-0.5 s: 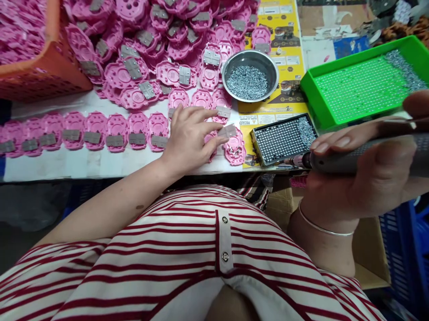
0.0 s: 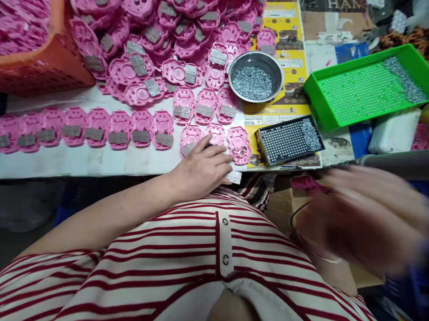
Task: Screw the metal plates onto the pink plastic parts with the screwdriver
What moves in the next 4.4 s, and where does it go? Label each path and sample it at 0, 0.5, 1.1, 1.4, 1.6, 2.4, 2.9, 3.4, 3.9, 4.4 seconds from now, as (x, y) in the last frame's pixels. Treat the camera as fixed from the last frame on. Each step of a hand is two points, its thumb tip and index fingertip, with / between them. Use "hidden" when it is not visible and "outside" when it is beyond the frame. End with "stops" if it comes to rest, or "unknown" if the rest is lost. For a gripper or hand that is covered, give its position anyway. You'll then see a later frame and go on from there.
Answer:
grey electric screwdriver: (395, 166) (370, 147) stops
right hand: (275, 174)/(278, 157) (255, 158)/(242, 148) (253, 154)/(243, 143) (249, 156)/(241, 150) (248, 157)/(238, 152) (236, 149)/(238, 149) (239, 152)/(237, 147) (243, 154)/(239, 149) stops

